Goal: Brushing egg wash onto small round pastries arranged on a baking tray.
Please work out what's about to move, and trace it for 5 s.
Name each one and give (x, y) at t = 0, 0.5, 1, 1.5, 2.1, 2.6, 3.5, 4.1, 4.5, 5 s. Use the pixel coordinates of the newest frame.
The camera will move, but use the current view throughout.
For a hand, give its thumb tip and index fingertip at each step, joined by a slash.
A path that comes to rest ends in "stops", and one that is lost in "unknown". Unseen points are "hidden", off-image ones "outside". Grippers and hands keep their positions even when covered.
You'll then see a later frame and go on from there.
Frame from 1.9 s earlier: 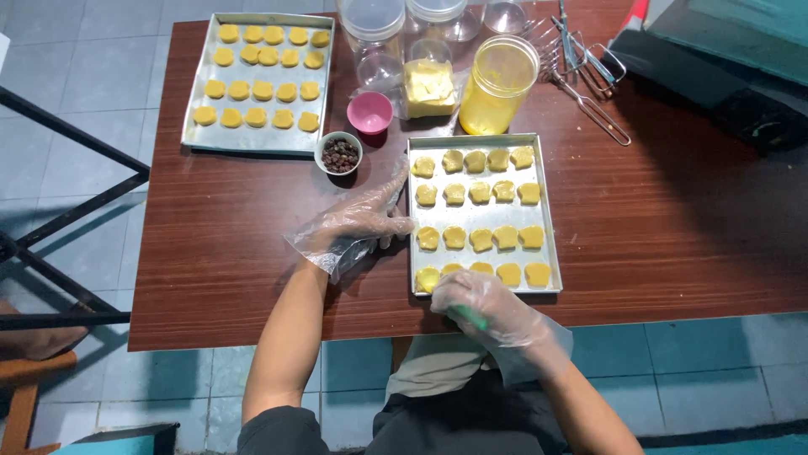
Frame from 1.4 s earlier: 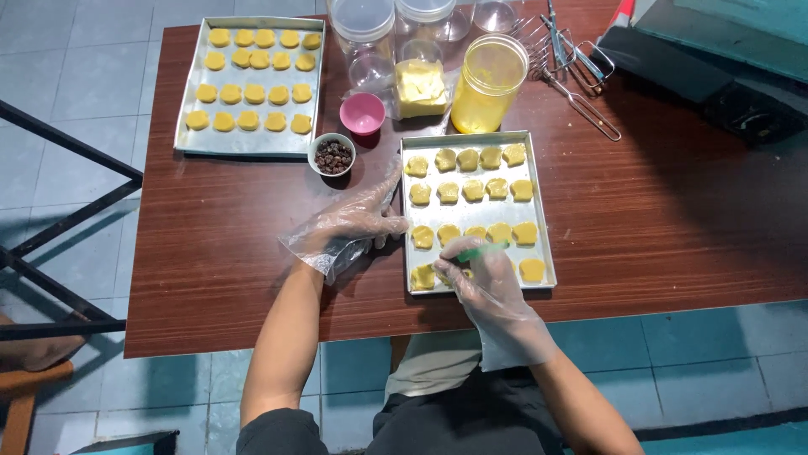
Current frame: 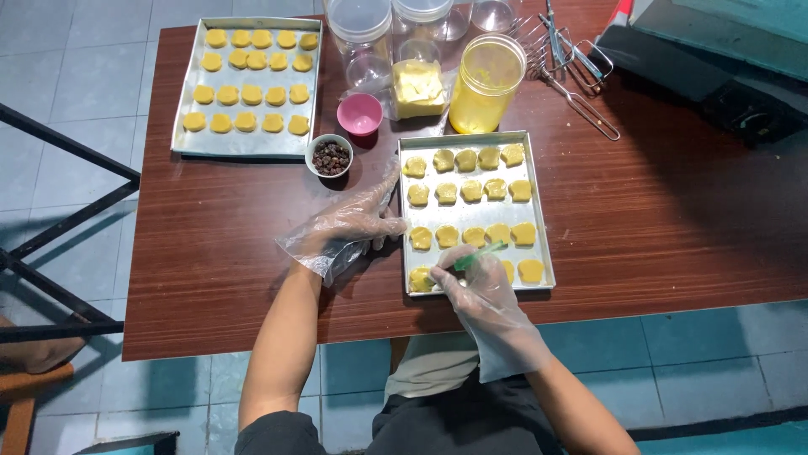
green-handled pastry brush: (463, 263) (447, 316) (469, 250) (462, 296) (466, 255) (447, 320) (467, 253) (467, 300) (470, 262) (464, 284)
right hand: (431, 272)/(437, 270) (424, 309)/(418, 310) (442, 256)/(450, 253) (452, 302)/(437, 298) (439, 262)/(446, 257) (430, 313)/(420, 314) (442, 259)/(453, 249) (435, 298)/(434, 292) (442, 267)/(449, 257) (438, 292)/(442, 285)

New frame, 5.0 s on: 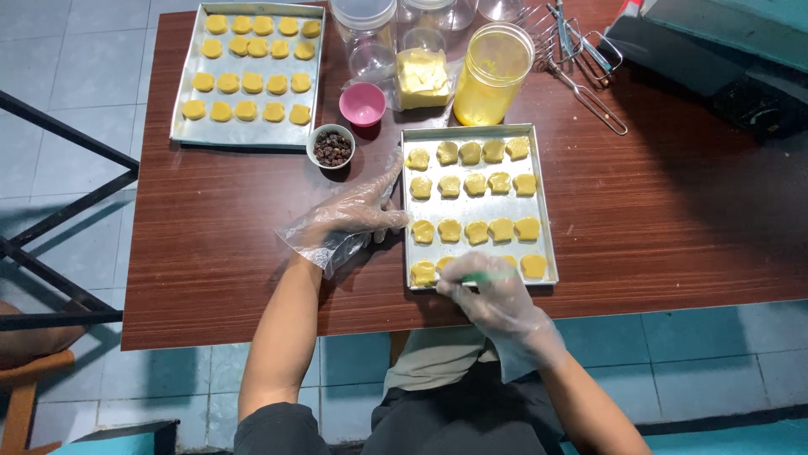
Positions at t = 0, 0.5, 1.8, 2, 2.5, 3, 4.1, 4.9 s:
green-handled pastry brush: (467, 278) (467, 291) (467, 292) (461, 298) (474, 254) (468, 266) (513, 195) (502, 50)
right hand: (440, 286)/(445, 279) (444, 268)/(438, 263) (438, 289)/(429, 280) (437, 289)/(428, 283) (446, 256)/(453, 246) (442, 274)/(444, 261) (495, 192)/(488, 185) (481, 66)/(521, 82)

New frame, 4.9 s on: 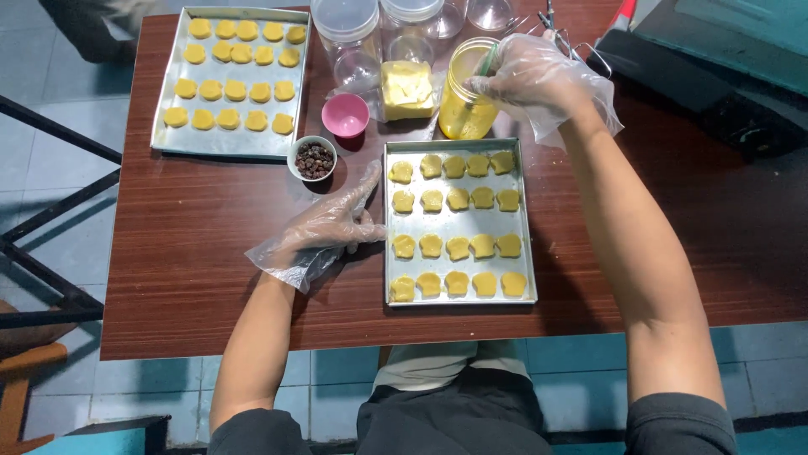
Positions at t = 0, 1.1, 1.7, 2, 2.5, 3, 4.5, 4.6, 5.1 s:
green-handled pastry brush: (486, 66) (541, 100) (489, 259) (479, 268) (479, 269) (474, 268) (471, 295) (465, 315) (475, 315)
right hand: (465, 81)/(504, 99) (566, 98)/(538, 108) (446, 271)/(473, 246) (444, 272)/(458, 261) (439, 272)/(456, 265) (436, 272)/(453, 265) (444, 288)/(440, 289) (445, 302)/(439, 307) (453, 311)/(440, 312)

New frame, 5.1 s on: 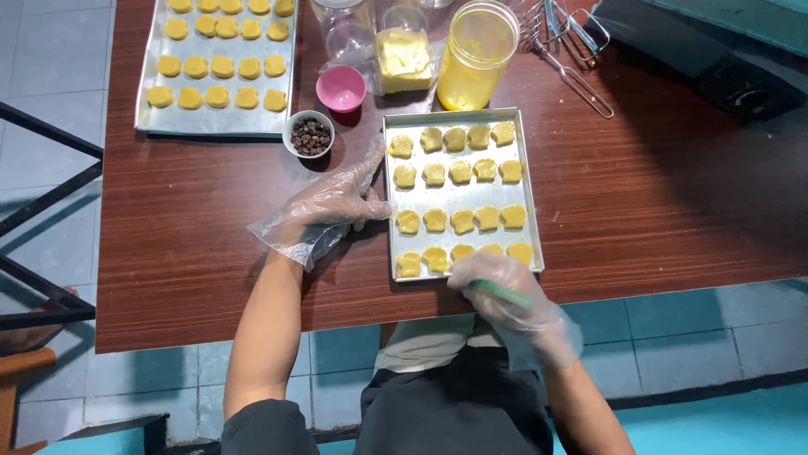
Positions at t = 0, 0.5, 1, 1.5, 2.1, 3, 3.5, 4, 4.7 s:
green-handled pastry brush: (485, 286) (501, 253) (483, 298) (486, 271) (471, 298) (482, 284) (478, 274) (482, 250) (482, 269)
right hand: (462, 283)/(449, 285) (463, 256)/(475, 246) (463, 284)/(449, 288) (452, 275)/(444, 275) (454, 293)/(443, 291) (460, 281)/(449, 284) (448, 261)/(443, 261) (448, 259)/(458, 250) (459, 265)/(450, 265)

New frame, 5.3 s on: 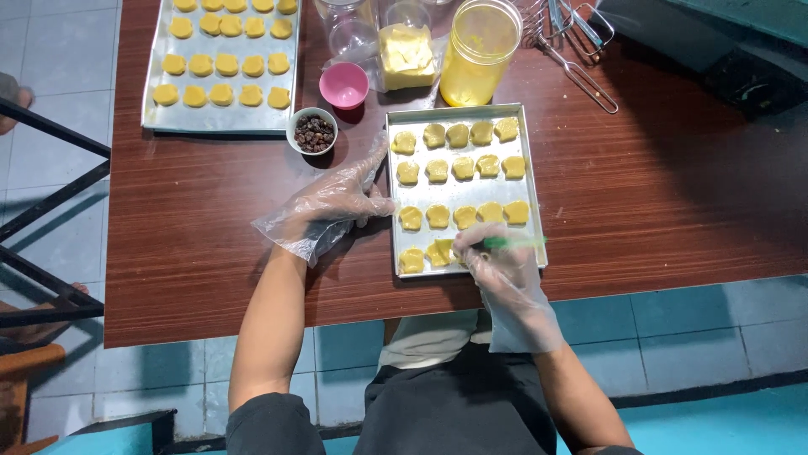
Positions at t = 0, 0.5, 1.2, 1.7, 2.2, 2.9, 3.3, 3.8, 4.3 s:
green-handled pastry brush: (492, 244) (491, 256) (495, 243) (488, 276) (489, 238) (494, 242) (495, 241) (491, 243) (480, 245)
right hand: (451, 245)/(454, 243) (460, 261)/(459, 257) (458, 250)/(462, 249) (460, 270)/(456, 278) (503, 241)/(507, 236) (452, 247)/(459, 250) (453, 242)/(458, 248) (449, 239)/(460, 248) (446, 238)/(455, 249)

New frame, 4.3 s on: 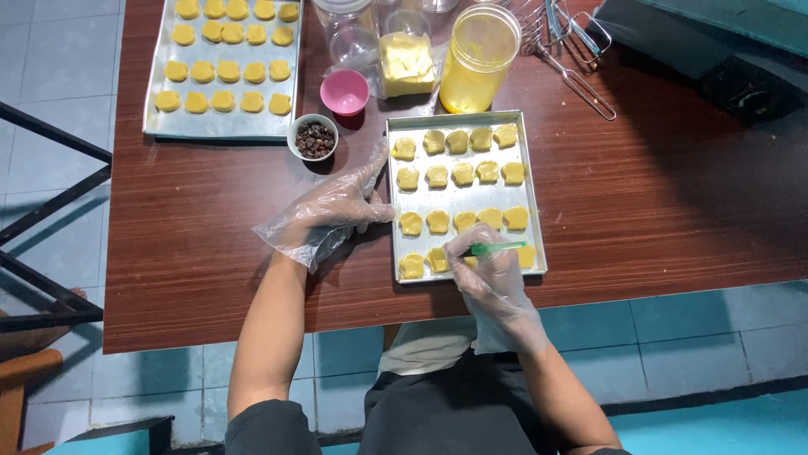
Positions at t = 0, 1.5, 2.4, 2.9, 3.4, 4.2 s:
green-handled pastry brush: (480, 250) (487, 253) (483, 256) (474, 255) (460, 257) (485, 257)
right hand: (446, 244)/(455, 254) (449, 256)/(460, 265) (453, 249)/(457, 259) (443, 247)/(446, 258) (436, 246)/(439, 260) (455, 255)/(456, 268)

